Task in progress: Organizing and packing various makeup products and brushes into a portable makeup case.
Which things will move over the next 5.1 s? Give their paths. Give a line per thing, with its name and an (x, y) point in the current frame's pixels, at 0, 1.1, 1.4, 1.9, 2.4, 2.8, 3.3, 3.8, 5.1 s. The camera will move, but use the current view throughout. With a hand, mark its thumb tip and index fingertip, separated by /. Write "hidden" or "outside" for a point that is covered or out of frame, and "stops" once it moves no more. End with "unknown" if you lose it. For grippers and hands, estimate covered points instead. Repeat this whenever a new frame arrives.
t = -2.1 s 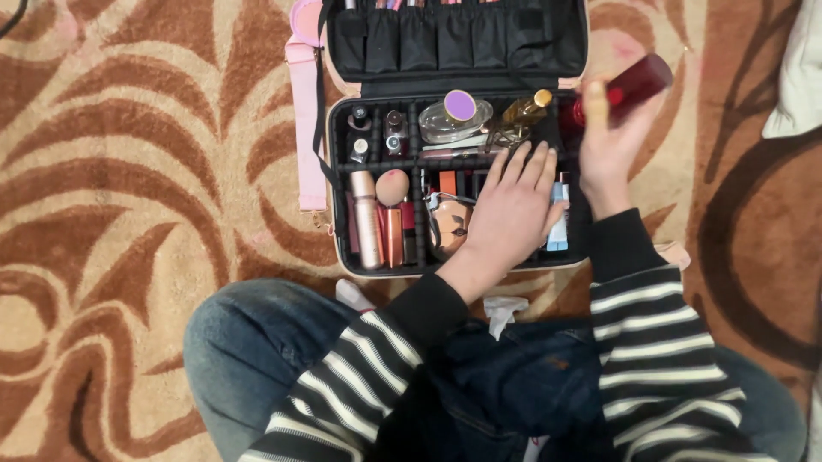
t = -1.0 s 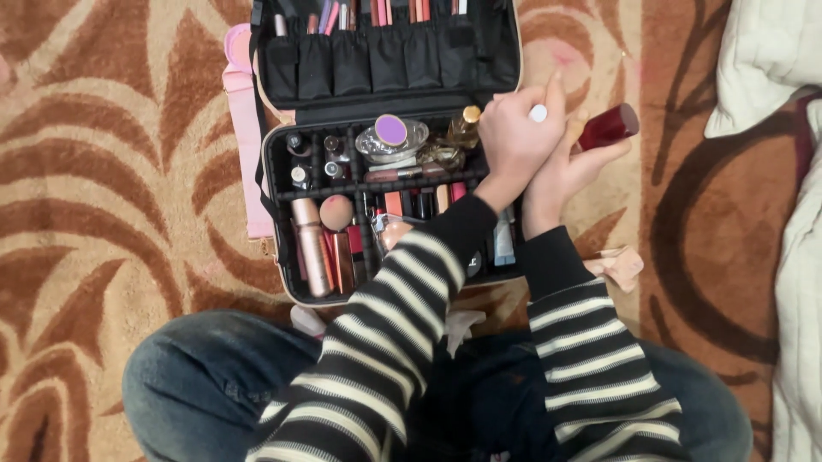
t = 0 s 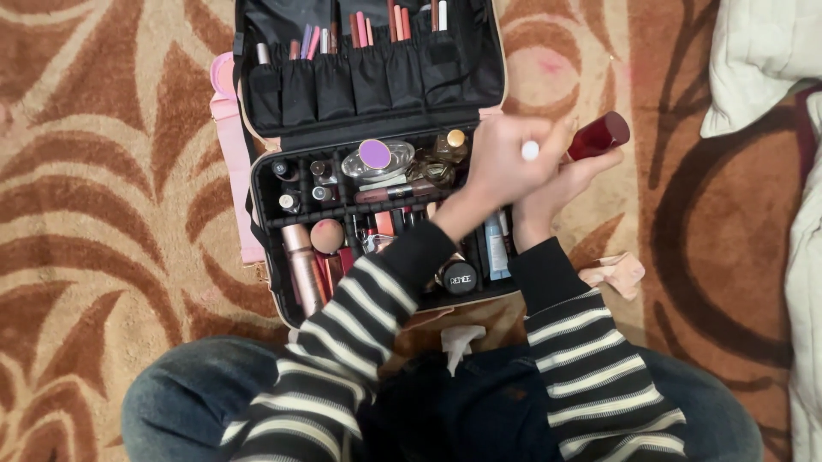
red spray bottle: (527, 154) (453, 233) (413, 294) (406, 309) (389, 357) (401, 375) (446, 267) (403, 222) (403, 229)
dark red bottle cap: (597, 136) (575, 115) (415, 252) (408, 275) (418, 292) (437, 311) (498, 232) (463, 213) (461, 221)
pink makeup case: (385, 216) (385, 216) (385, 216) (385, 216) (385, 216) (385, 216) (385, 216) (385, 216) (414, 217)
left hand: (567, 122)/(544, 156) (478, 244)/(453, 219) (431, 315)/(399, 245) (419, 285)/(418, 249) (420, 277)/(434, 266) (436, 283)/(456, 314) (301, 215)/(293, 198) (223, 193)/(229, 179) (312, 72)/(319, 47)
right hand: (561, 127)/(615, 139) (552, 127)/(564, 111) (397, 292)/(414, 228) (383, 364)/(400, 284) (359, 396)/(380, 348) (373, 400)/(382, 375) (407, 293)/(478, 232) (373, 242)/(424, 205) (492, 61)/(482, 39)

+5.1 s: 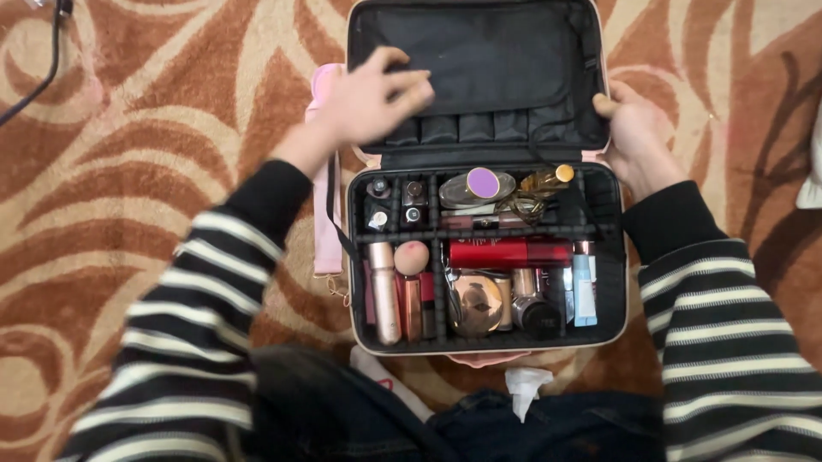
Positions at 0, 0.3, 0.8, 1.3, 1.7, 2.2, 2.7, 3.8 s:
pink makeup case: (485, 244) (490, 249) (489, 247) (499, 247) (517, 266) (509, 258) (514, 278) (519, 258)
left hand: (423, 91)/(427, 68) (436, 123)/(434, 84) (368, 79)/(330, 41) (344, 151)/(321, 81) (351, 381)/(390, 311) (420, 397)/(392, 315) (412, 383)/(386, 316) (353, 288)/(369, 272)
right hand: (597, 101)/(588, 79) (565, 65)/(607, 85) (557, 83)/(591, 75) (646, 167)/(756, 108) (659, 307)/(677, 254) (672, 348)/(649, 288) (633, 357)/(657, 303) (588, 402)/(627, 322)

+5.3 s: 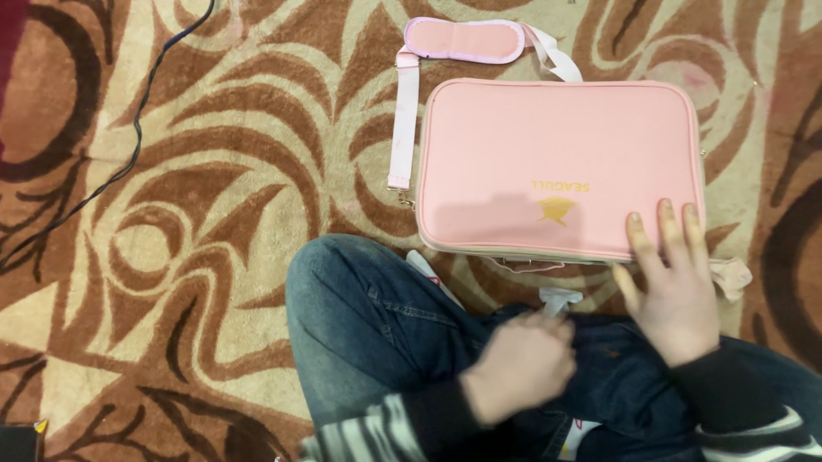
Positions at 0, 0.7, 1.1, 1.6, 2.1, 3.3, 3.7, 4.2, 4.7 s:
left hand: (570, 349)/(567, 316) (439, 109)/(467, 99) (418, 132)/(412, 135) (418, 268)/(414, 269) (432, 271)/(428, 277) (552, 252)/(576, 211) (557, 253)/(579, 214) (627, 257)/(684, 181) (623, 266)/(677, 190)
right hand: (616, 262)/(632, 220) (606, 263)/(623, 228) (587, 261)/(625, 226) (582, 266)/(630, 231) (490, 264)/(516, 209) (493, 291)/(492, 288) (674, 244)/(684, 248) (684, 226)/(710, 223) (653, 51)/(644, 53)

